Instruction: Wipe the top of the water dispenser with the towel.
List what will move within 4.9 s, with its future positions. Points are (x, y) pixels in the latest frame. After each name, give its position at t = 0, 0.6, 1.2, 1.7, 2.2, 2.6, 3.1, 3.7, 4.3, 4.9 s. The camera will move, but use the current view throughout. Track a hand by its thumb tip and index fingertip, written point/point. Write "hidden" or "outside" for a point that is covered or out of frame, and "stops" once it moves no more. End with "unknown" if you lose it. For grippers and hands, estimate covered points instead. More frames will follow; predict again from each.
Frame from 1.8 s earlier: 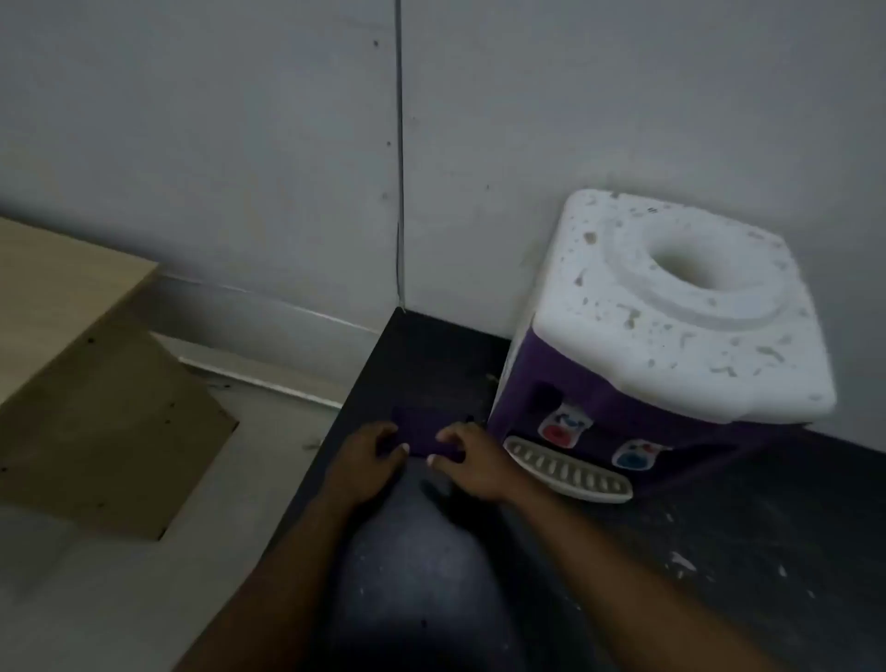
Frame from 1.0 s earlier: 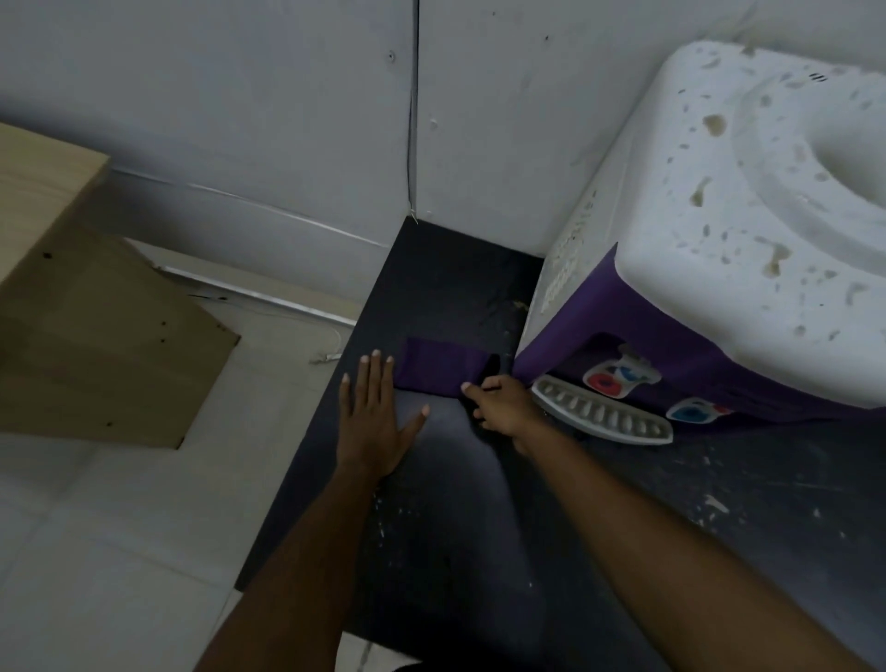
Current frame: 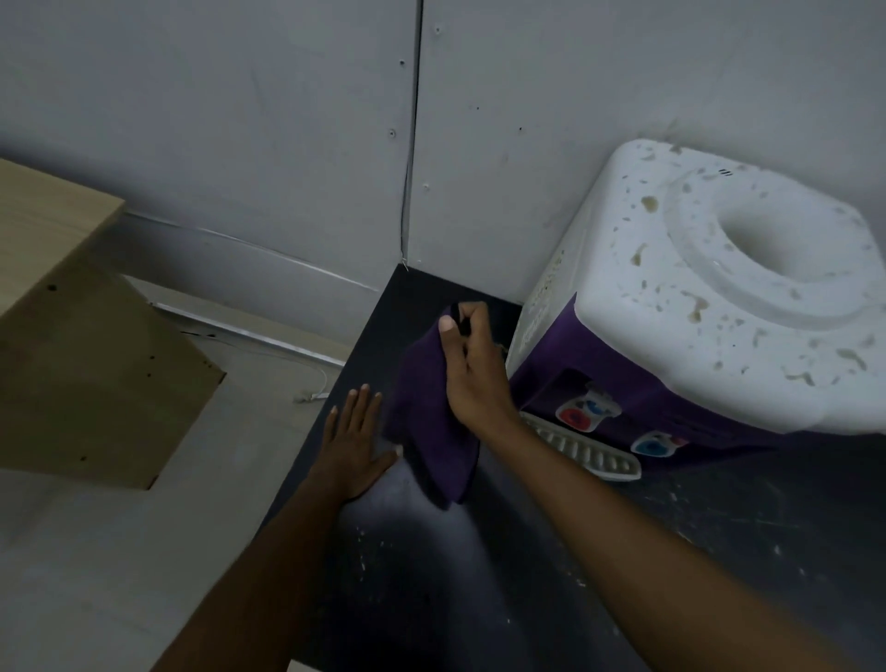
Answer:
purple towel: (432, 409) (435, 342) (519, 350) (632, 331) (646, 302) (608, 276) (625, 234) (626, 231) (637, 263) (641, 283)
left hand: (406, 445)/(369, 390) (370, 276)/(389, 278) (510, 243)/(530, 267) (635, 161)/(638, 152) (698, 246)/(692, 179) (698, 191)/(718, 155) (730, 175)/(754, 148) (733, 168)/(751, 151) (728, 245)/(743, 213) (743, 278)/(740, 247)
right hand: (446, 316)/(444, 328) (469, 265)/(465, 285) (586, 223)/(585, 250) (719, 226)/(736, 260) (783, 216)/(799, 183) (787, 217)/(798, 177) (798, 214)/(803, 173) (788, 218)/(801, 173) (799, 216)/(797, 173) (803, 214)/(797, 174)

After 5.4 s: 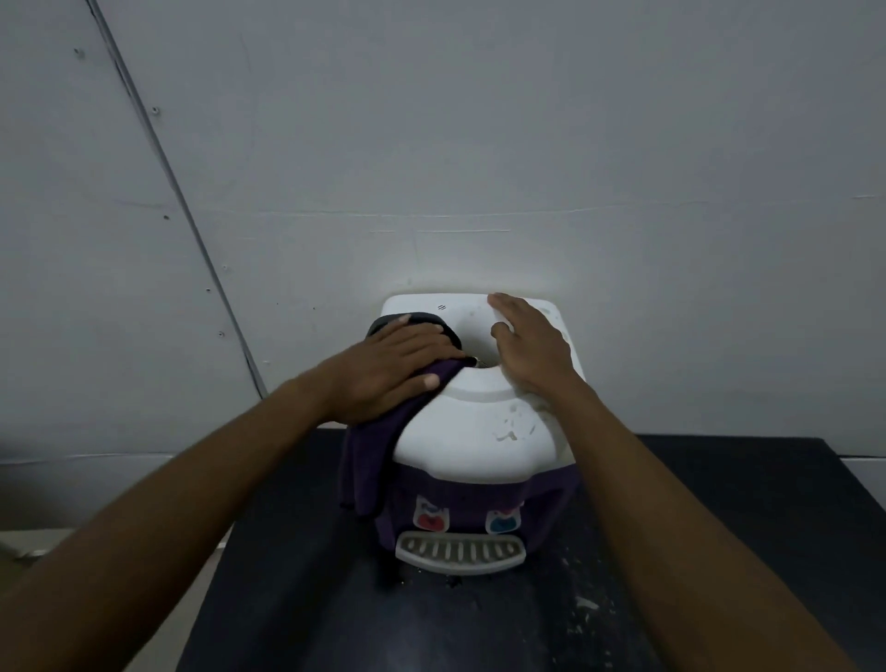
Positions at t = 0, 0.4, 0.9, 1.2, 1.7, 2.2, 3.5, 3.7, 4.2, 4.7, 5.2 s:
purple towel: (388, 413) (414, 413) (410, 410) (415, 407) (420, 424) (425, 430) (444, 419) (439, 419) (444, 421) (418, 423) (409, 394)
left hand: (436, 372)/(462, 350) (497, 392)/(487, 364) (459, 425)/(478, 366) (480, 415)/(488, 360) (486, 394)/(494, 356) (529, 391)/(510, 362) (533, 453)/(557, 406) (491, 459)/(523, 413) (543, 452)/(571, 407) (439, 387)/(421, 338) (455, 326)/(467, 288)
right hand: (501, 324)/(492, 295) (501, 320)/(486, 301) (513, 329)/(491, 298) (498, 300)/(485, 298) (502, 299)/(488, 295) (500, 300)/(488, 294) (509, 334)/(495, 305) (515, 328)/(493, 301) stops

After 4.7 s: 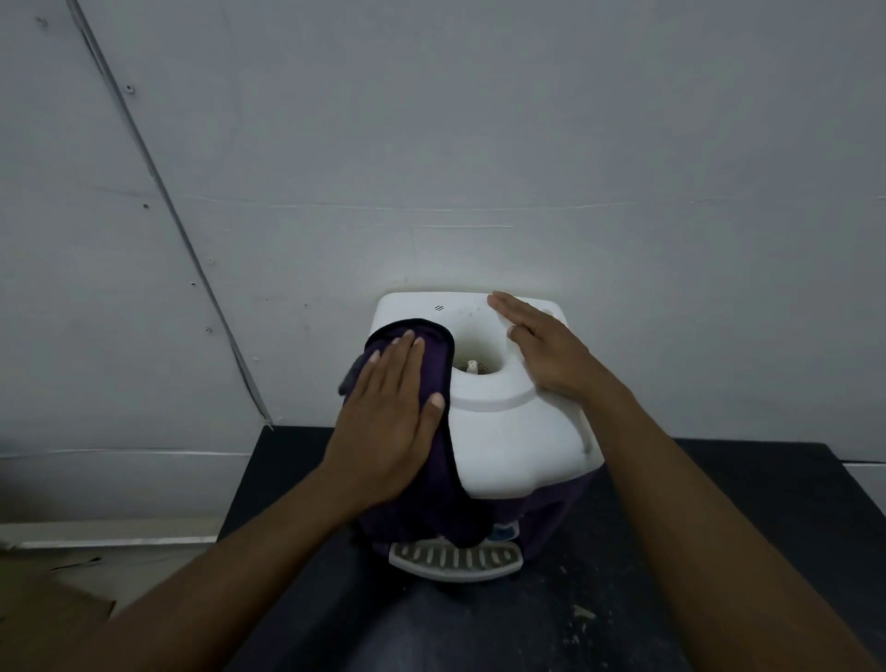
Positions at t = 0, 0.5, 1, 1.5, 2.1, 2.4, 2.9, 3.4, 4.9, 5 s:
purple towel: (413, 432) (404, 398) (404, 398) (417, 381) (419, 381) (414, 374) (398, 390) (423, 427) (471, 436) (468, 433)
left hand: (436, 395)/(418, 341) (454, 328)/(467, 287) (462, 336)/(460, 287) (486, 330)/(488, 292) (477, 346)/(477, 293) (456, 348)/(455, 293) (459, 357)/(433, 317) (517, 381)/(525, 352) (448, 353)/(415, 308) (447, 349)/(417, 305)
right hand: (520, 329)/(491, 300) (518, 332)/(495, 299) (518, 331)/(493, 299) (518, 331)/(496, 297) (519, 328)/(496, 297) (519, 328)/(495, 299) (520, 326)/(493, 297) (548, 323)/(523, 305) (468, 357)/(520, 336) (467, 358)/(517, 331)

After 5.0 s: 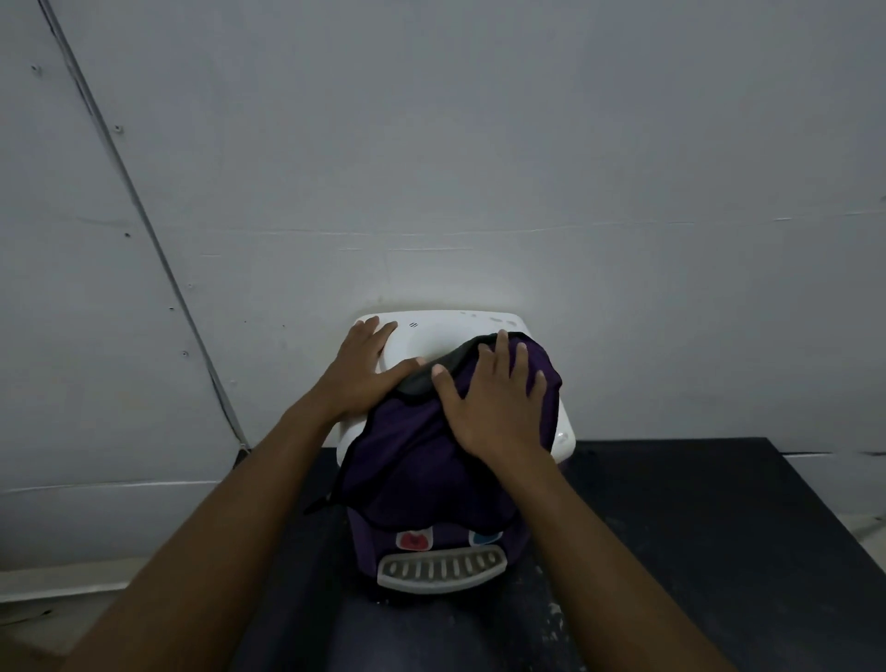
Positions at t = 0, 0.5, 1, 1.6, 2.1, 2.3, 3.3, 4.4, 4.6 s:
purple towel: (443, 436) (476, 431) (477, 409) (490, 429) (491, 406) (493, 406) (493, 419) (482, 441) (476, 445)
left hand: (421, 359)/(391, 322) (412, 350)/(396, 318) (409, 351)/(396, 319) (410, 337)/(398, 318) (408, 333)/(397, 313) (408, 336)/(398, 315) (409, 335)/(398, 315) (407, 331)/(400, 315) (404, 329)/(402, 314)
right hand: (440, 366)/(484, 342) (513, 349)/(510, 338) (444, 336)/(437, 303) (498, 345)/(508, 321) (438, 345)/(427, 305) (446, 344)/(442, 303) (480, 346)/(496, 315) (492, 374)/(501, 337) (452, 397)/(449, 375)

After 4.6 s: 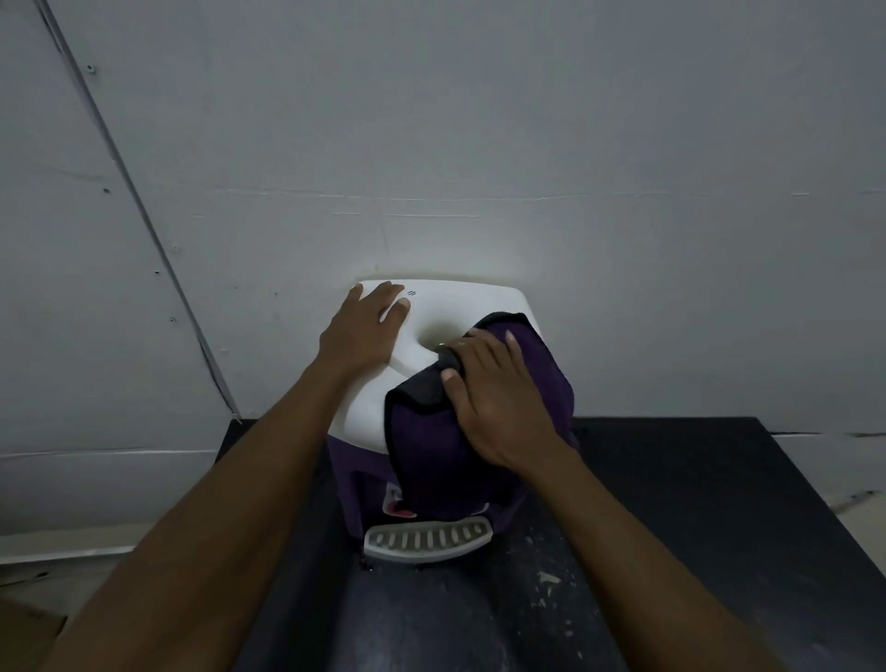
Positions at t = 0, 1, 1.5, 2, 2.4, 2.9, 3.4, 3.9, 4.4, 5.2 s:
purple towel: (473, 418) (462, 420) (503, 409) (468, 405) (493, 405) (512, 384) (508, 375) (506, 368) (522, 401) (513, 411)
right hand: (451, 369)/(447, 347) (410, 365)/(441, 372) (447, 365)/(466, 363) (382, 334)/(421, 299) (442, 377)/(444, 346) (471, 324)/(464, 280) (444, 314)/(453, 273) (426, 326)/(416, 278) (505, 313)/(509, 300) (511, 322)/(520, 304)

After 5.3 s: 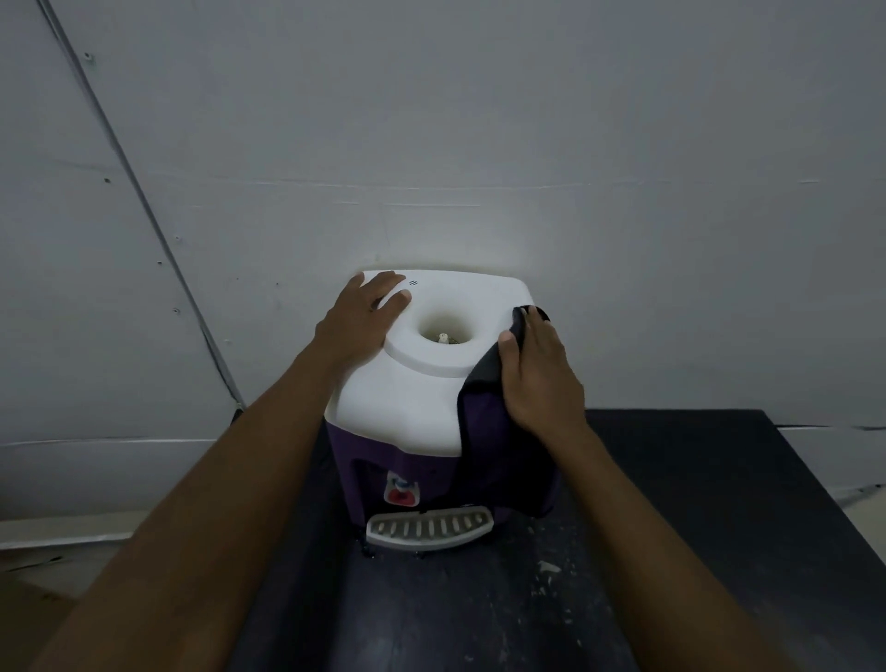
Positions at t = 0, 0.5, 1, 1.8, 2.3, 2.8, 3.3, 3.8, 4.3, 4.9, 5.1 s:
purple towel: (507, 416) (480, 401) (470, 403) (506, 411) (525, 392) (531, 391) (507, 431) (485, 415) (508, 428) (521, 434) (524, 435)
left hand: (404, 292)/(404, 276) (385, 292)/(399, 279) (375, 294)/(394, 282) (376, 293)/(393, 280) (385, 286)/(396, 280) (403, 296)/(396, 283) (402, 295)/(394, 281) (385, 294)/(395, 279) (386, 296)/(392, 282) (416, 303)/(407, 285) (433, 308)/(433, 303)
right hand: (510, 333)/(529, 309) (403, 387)/(409, 336) (376, 403)/(380, 358) (512, 342)/(517, 309) (516, 293)/(513, 279) (528, 296)/(527, 283) (539, 367)/(541, 334) (401, 390)/(409, 341) (489, 394)/(486, 347) (557, 346)/(542, 340) (562, 352)/(534, 356)

